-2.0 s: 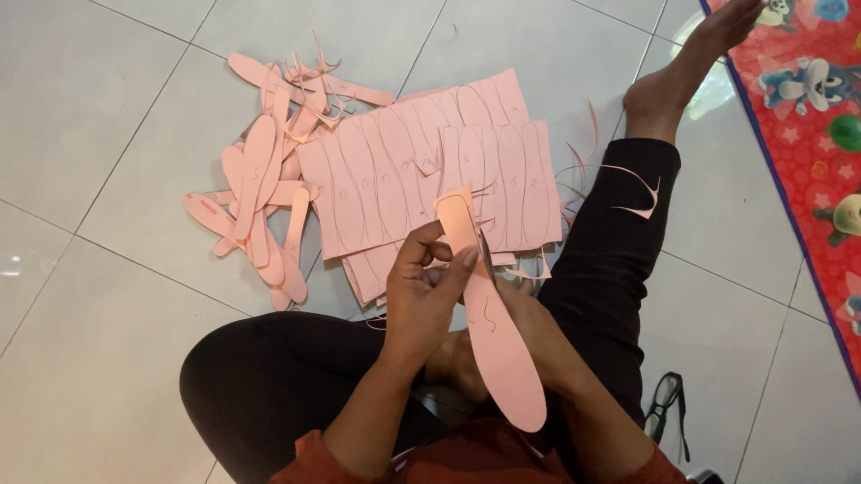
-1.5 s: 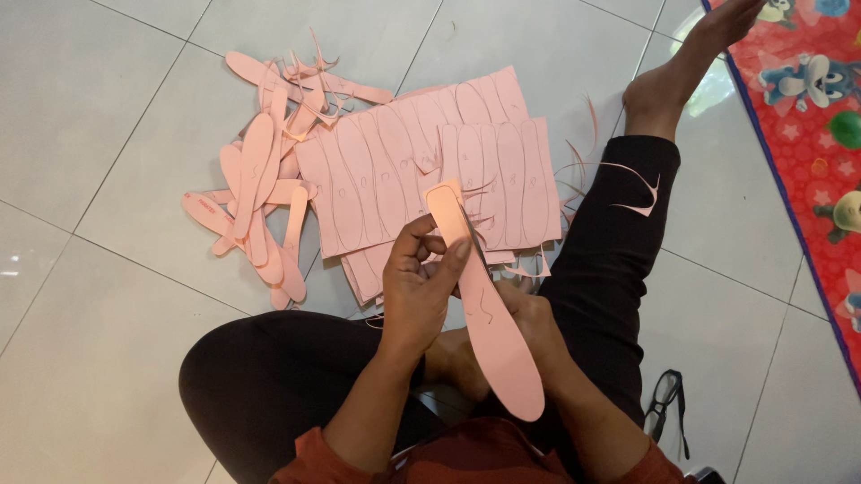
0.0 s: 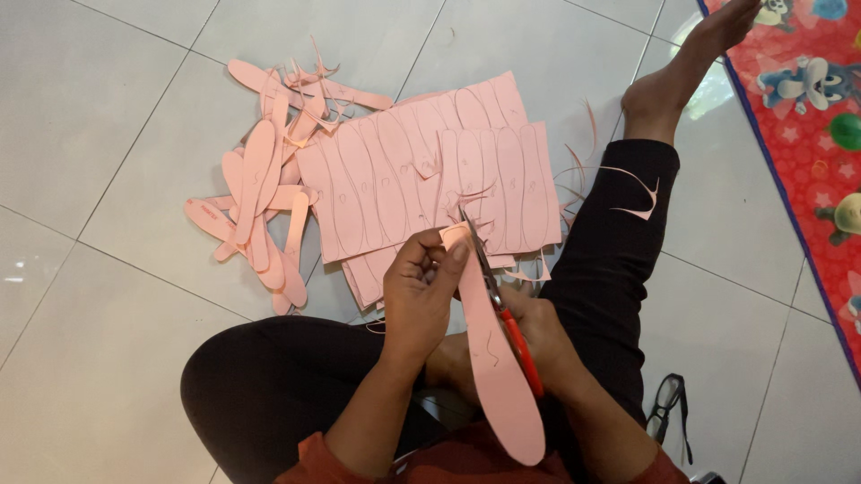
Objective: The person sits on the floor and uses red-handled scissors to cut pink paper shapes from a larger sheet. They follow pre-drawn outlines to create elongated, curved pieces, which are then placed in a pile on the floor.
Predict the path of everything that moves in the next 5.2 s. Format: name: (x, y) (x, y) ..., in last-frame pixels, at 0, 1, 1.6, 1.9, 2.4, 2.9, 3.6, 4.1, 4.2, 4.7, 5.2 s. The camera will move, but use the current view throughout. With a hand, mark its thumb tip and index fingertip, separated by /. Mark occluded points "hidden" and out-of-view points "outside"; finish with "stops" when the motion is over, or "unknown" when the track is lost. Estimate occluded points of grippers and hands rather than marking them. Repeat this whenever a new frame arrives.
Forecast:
red-handled scissors: (499, 304) (510, 301) (526, 321) (526, 333) (526, 317) (517, 313) (513, 325) (506, 326) (510, 326) (510, 328) (505, 331)
elongated pink paper cutout: (491, 347) (473, 362) (451, 391) (422, 399) (387, 333) (376, 320) (357, 309) (344, 296) (345, 298) (342, 272) (344, 227)
left hand: (465, 249)/(462, 244) (484, 263)/(483, 255) (495, 297)/(493, 288) (490, 310)/(491, 295) (480, 284)/(490, 268) (483, 276)/(490, 274) (473, 277)/(477, 274) (481, 281)/(474, 266) (486, 286)/(475, 269) (481, 289)/(471, 264) (465, 292)/(449, 249)
right hand: (479, 321)/(479, 308) (495, 314)/(480, 289) (508, 344)/(496, 308) (510, 356)/(501, 325) (507, 336)/(498, 330) (499, 328)/(483, 286) (515, 344)/(485, 327) (494, 347)/(483, 324) (500, 349)/(482, 314) (500, 346)/(495, 336) (496, 349)/(496, 342)

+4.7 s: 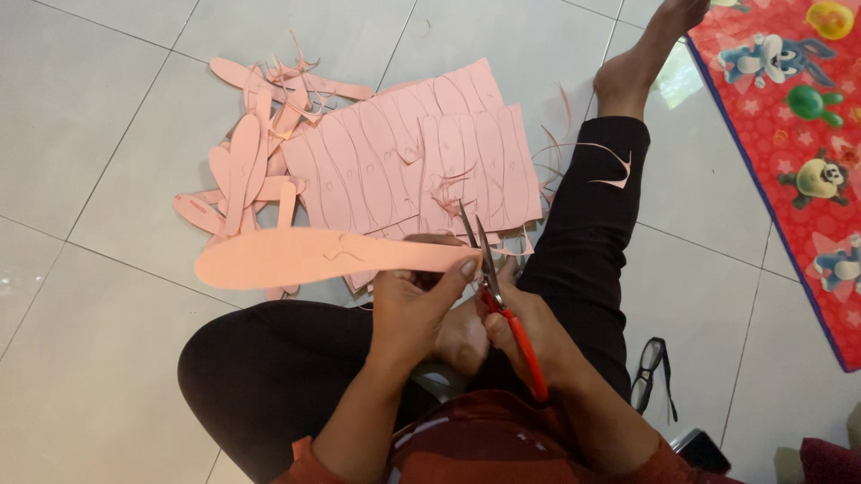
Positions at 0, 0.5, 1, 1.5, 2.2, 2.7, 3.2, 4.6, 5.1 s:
red-handled scissors: (498, 301) (494, 307) (490, 304) (492, 304) (487, 280) (438, 210) (445, 202) (489, 308) (491, 326)
elongated pink paper cutout: (332, 255) (333, 210) (335, 197) (334, 188) (333, 179) (364, 193) (347, 190) (331, 221) (331, 221)
pink sheet with drawn outlines: (479, 172) (479, 172) (479, 172) (479, 172) (479, 172) (479, 172) (479, 172) (408, 119) (465, 141)
left hand: (467, 264)/(457, 242) (452, 268)/(436, 230) (454, 262)/(441, 232) (452, 260)/(434, 225) (441, 254)/(426, 216) (456, 269)/(445, 236) (433, 243)/(422, 217) (409, 215)/(375, 187) (429, 237)/(403, 196)
right hand: (489, 316)/(484, 312) (485, 324)/(486, 318) (478, 320)/(475, 308) (482, 321)/(487, 318) (476, 285)/(478, 314) (406, 222)/(433, 206) (425, 217)/(450, 202) (478, 313)/(463, 301) (491, 344)/(450, 317)

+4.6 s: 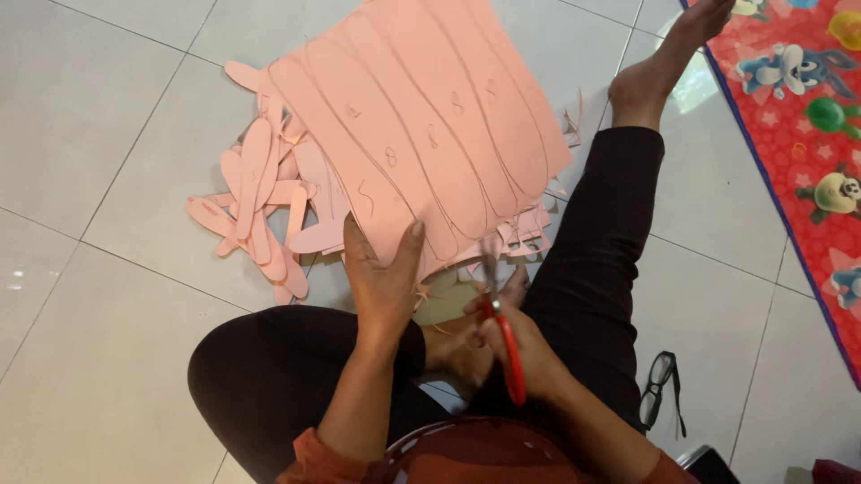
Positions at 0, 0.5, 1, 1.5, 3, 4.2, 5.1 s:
red-handled scissors: (496, 316) (499, 336) (505, 338) (506, 336) (513, 326) (528, 327) (528, 319)
pink sheet with drawn outlines: (420, 128) (476, 150) (475, 147) (476, 149) (492, 156) (522, 162) (520, 174)
left hand: (419, 223)/(385, 194) (438, 246)/(413, 203) (439, 246)/(416, 206) (440, 247)/(416, 208) (447, 256)/(431, 221) (469, 261)/(456, 230) (465, 254)/(461, 229)
right hand: (485, 321)/(470, 308) (499, 355)/(457, 326) (500, 358)/(468, 331) (495, 350)/(498, 358) (497, 334)/(498, 350) (508, 317)/(496, 331) (515, 319)/(515, 352)

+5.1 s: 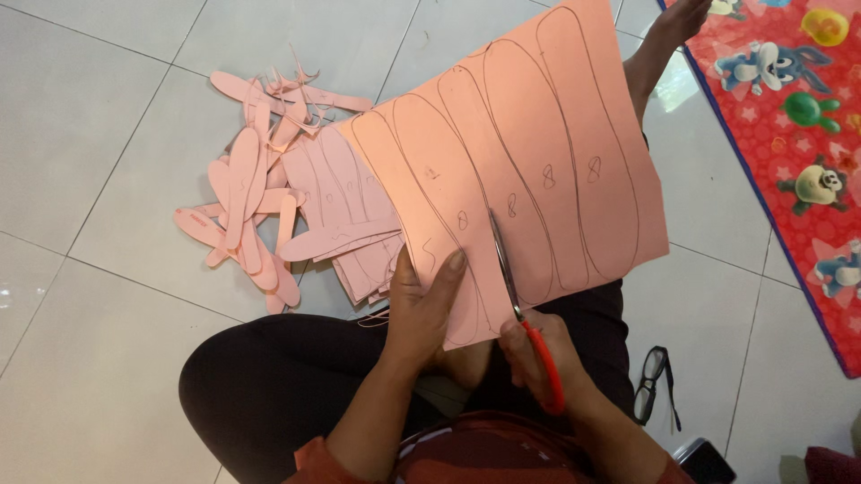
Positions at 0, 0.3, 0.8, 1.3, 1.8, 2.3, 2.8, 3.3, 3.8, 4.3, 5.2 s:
red-handled scissors: (522, 319) (513, 319) (511, 318) (512, 305) (511, 308) (513, 307) (506, 305) (507, 307) stops
pink sheet with drawn outlines: (509, 175) (489, 186) (464, 193) (495, 203) (494, 203) (493, 202) (492, 231) (492, 230) (486, 231) (490, 245) (496, 262)
left hand: (457, 256)/(452, 231) (438, 232)/(437, 216) (421, 242)/(423, 221) (447, 257)/(450, 240) (447, 256)/(449, 241) (444, 252)/(444, 238) (447, 256)/(444, 241) (443, 258)/(443, 241) (439, 258)/(438, 242) (443, 245)/(444, 239) (447, 264)/(450, 258)
right hand: (509, 320)/(510, 352) (503, 320)/(492, 349) (514, 333)/(490, 331) (506, 316)/(475, 307) (501, 312)/(491, 337) (505, 313)/(507, 344) (496, 308)/(475, 298) (498, 314)/(480, 312) (500, 313)/(500, 345) (497, 319)/(482, 321) (503, 317)/(489, 328)

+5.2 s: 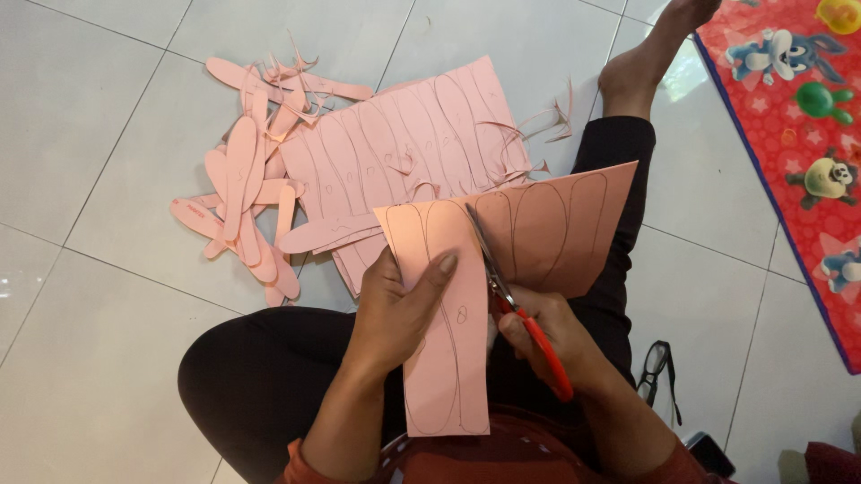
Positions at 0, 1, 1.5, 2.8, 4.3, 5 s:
red-handled scissors: (513, 304) (513, 299) (518, 257) (498, 253) (489, 293) (490, 295)
pink sheet with drawn outlines: (498, 255) (546, 252) (556, 217) (556, 217) hidden hidden
pink paper strip with two outlines: hidden (438, 333) (429, 283) (371, 262) (323, 251) (327, 193)
left hand: (448, 258)/(451, 251) (459, 278)/(464, 267) (428, 243)/(459, 235) (416, 252)/(420, 232) (430, 249)/(430, 234) (426, 233)/(425, 226)
right hand: (504, 312)/(490, 321) (505, 310)/(496, 323) (521, 253)/(492, 293) (496, 258)/(478, 285) (476, 311)/(481, 315) (481, 311)/(486, 308)

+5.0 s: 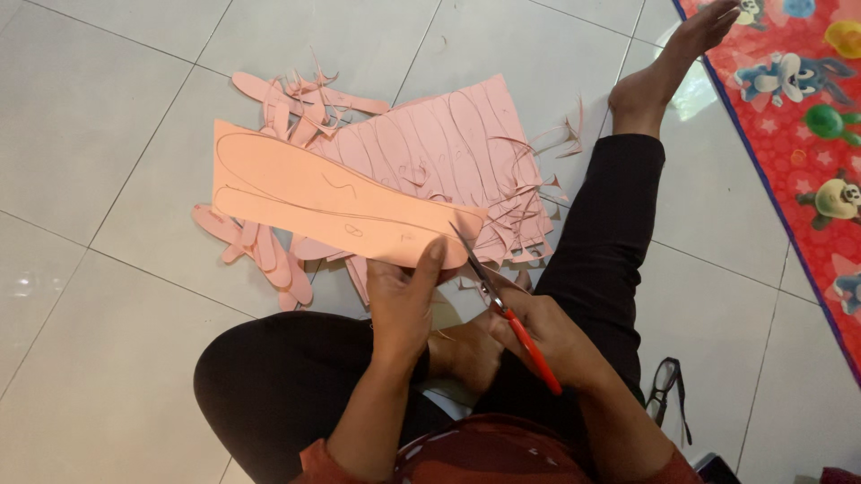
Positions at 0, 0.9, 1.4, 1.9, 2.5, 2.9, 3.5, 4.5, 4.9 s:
red-handled scissors: (499, 307) (502, 315) (501, 316) (502, 312) (502, 315) (500, 315) (507, 316) (505, 323) (506, 328)
pink paper strip with two outlines: (343, 202) (369, 168) (371, 169) (399, 163) (408, 166) (411, 172) (445, 181) (437, 192) (399, 175)
left hand: (438, 242)/(437, 236) (455, 259)/(455, 251) (443, 262)/(436, 236) (452, 254)/(437, 224) (451, 257)/(433, 227) (437, 248)/(429, 230) (459, 259)/(446, 225) (428, 247)/(404, 206) (399, 236)/(362, 196)
right hand: (490, 322)/(495, 319) (492, 328)/(496, 335) (495, 331)/(513, 347) (494, 324)/(500, 341) (494, 330)/(504, 349) (496, 331)/(501, 345) (499, 327)/(503, 346) (513, 338)/(507, 359) (508, 347)/(503, 363)

